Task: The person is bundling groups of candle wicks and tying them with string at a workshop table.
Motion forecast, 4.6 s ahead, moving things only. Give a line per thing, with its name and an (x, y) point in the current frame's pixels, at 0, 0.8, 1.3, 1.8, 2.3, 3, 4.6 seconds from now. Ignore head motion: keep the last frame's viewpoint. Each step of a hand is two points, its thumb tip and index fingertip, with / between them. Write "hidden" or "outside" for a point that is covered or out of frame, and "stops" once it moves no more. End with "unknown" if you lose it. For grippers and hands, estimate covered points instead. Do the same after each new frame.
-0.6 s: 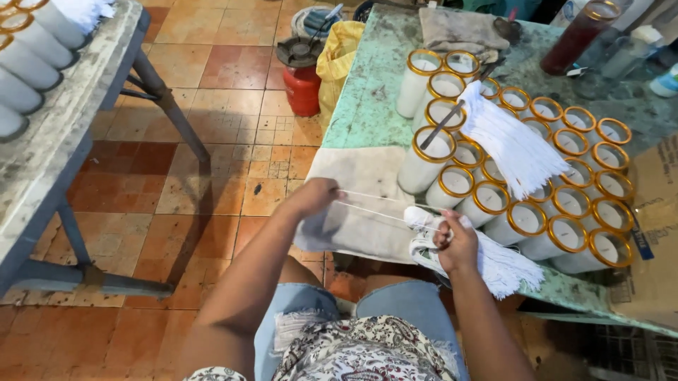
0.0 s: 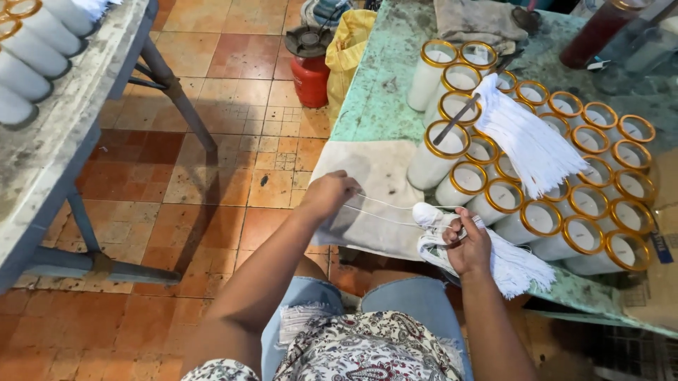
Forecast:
small bunch of white wicks: (440, 241) (439, 236) (467, 231) (422, 218) (403, 239) (406, 228) (397, 194)
single white wick string: (383, 211) (372, 215) (387, 194) (336, 214) (335, 210) hidden hidden
left hand: (354, 196)/(356, 193) (325, 201)/(324, 200) (318, 189)/(316, 185) (404, 209)/(410, 197) (409, 216)/(411, 216) (404, 197)/(404, 195) (348, 198)/(351, 197)
right hand: (465, 211)/(458, 208) (428, 217)/(429, 214) (469, 206)/(464, 206) (402, 208)/(404, 208) (397, 211)/(391, 206) (409, 192)/(410, 190) (436, 190)/(429, 186)

